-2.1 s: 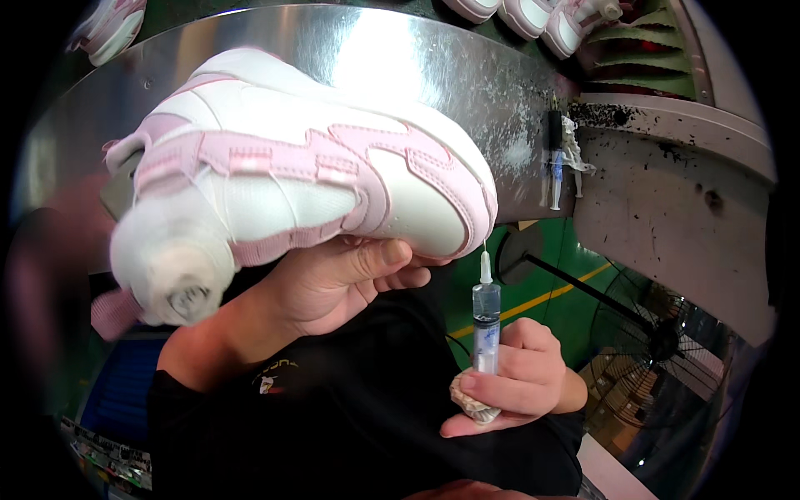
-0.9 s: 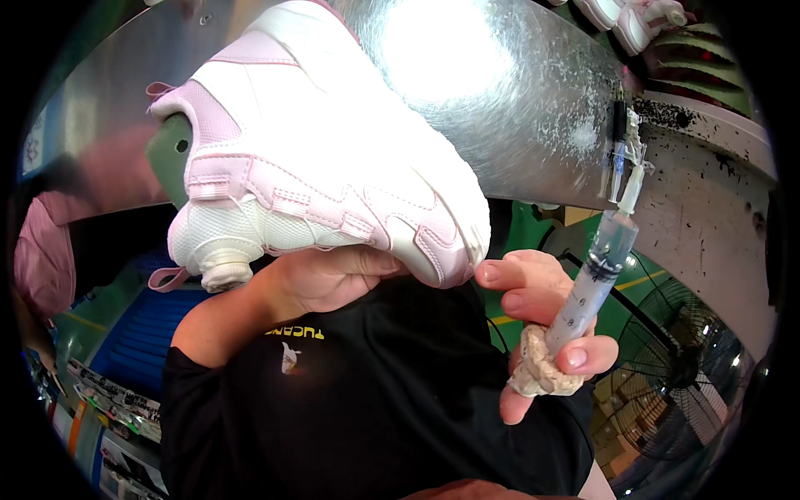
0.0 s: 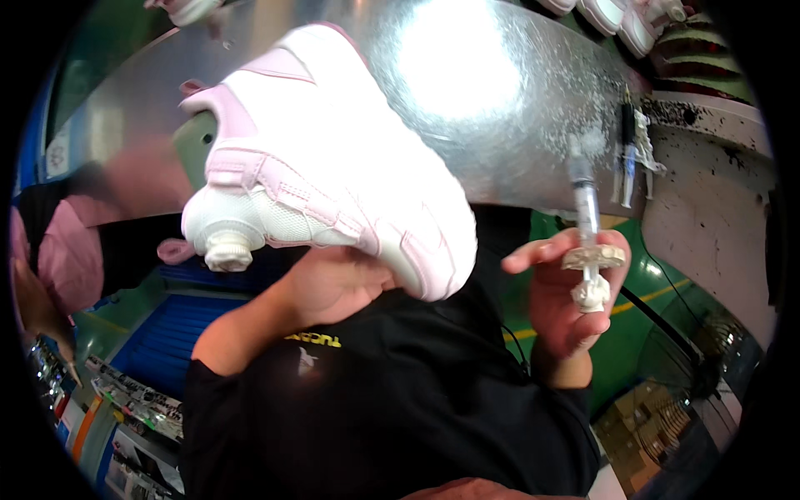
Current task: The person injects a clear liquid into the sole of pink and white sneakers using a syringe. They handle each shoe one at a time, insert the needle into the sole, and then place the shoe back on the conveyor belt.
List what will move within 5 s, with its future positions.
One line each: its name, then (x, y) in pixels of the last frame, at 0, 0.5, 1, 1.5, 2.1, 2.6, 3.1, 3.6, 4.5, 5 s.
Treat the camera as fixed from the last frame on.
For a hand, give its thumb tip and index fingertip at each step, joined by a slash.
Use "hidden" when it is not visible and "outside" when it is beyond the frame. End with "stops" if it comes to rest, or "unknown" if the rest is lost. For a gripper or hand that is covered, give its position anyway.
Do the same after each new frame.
pink and white sneaker: (328, 169) outside outside stops
pink and white sneaker: (188, 9) (188, 9) (188, 9) outside (282, 85) (354, 100) (406, 133) (424, 146) (396, 134) (359, 133)
clear syringe with wrapped plunger: (586, 219) (569, 134) (562, 135) (565, 150) (607, 200) (605, 198) (622, 121) (564, 71) (562, 115) (535, 165)
left hand: (381, 271)/(413, 221) (242, 51)/(273, 31) outside outside (201, 97)/(183, 26) outside (306, 44)/outside (312, 94)/outside (299, 45)/outside (277, 14)/outside
right hand: (604, 347)/(599, 224) (518, 178)/(559, 139) (508, 186)/(548, 143) (517, 209)/(554, 158) (586, 242)/(604, 191) (603, 344)/(605, 216) unknown

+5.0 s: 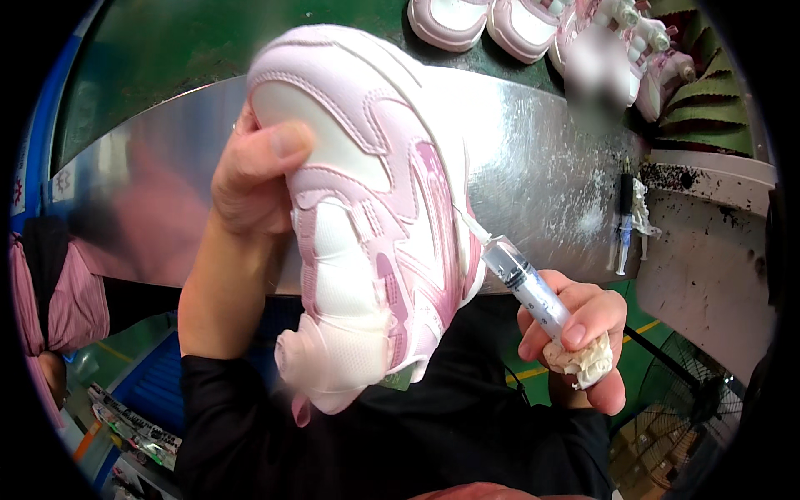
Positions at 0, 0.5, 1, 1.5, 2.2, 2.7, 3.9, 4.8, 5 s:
pink and white sneaker: (369, 212) (369, 215) (374, 220) (364, 220) (355, 219) (360, 218) (360, 271) (381, 280) (395, 289)
clear syringe with wrapped plunger: (534, 294) (523, 327) (514, 336) (512, 343) (512, 341) (506, 337) (461, 316) (529, 404) (539, 413)
left hand: (294, 138)/(345, 72) (257, 118)/(335, 77) (257, 115)/(339, 77) (268, 94)/(306, 94) (267, 86)/(307, 83) (275, 105)/(317, 91) (331, 376)/(336, 301) (421, 370)/(457, 339) (438, 363)/(470, 340)
right hand: (617, 424)/(557, 341) (596, 430)/(542, 364) (571, 443)/(534, 373) (576, 438)/(537, 377) (579, 435)/(537, 375) (558, 433)/(526, 374) (478, 421)/(473, 359) outside/(532, 445) outside/(537, 461)

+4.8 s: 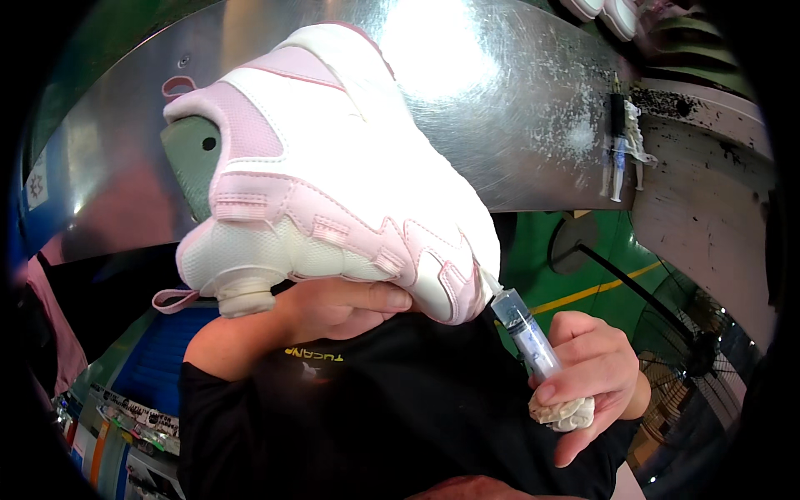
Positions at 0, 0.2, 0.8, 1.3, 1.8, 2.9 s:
pink and white sneaker: (331, 187) (340, 187) (371, 177) (392, 143) (408, 105) outside
clear syringe with wrapped plunger: (529, 341) (541, 352) (553, 351) (543, 344) (511, 319) (537, 135)
left hand: (398, 305)/(437, 265) (415, 294)/(452, 264) (460, 264)/(495, 231) (489, 241)/(518, 208) (512, 208)/(544, 191) outside
right hand: (549, 465)/(536, 394) (549, 479)/(543, 413) (516, 458)/(536, 402) (485, 417)/(514, 384) (459, 375)/(493, 351) (531, 313)/(568, 280)

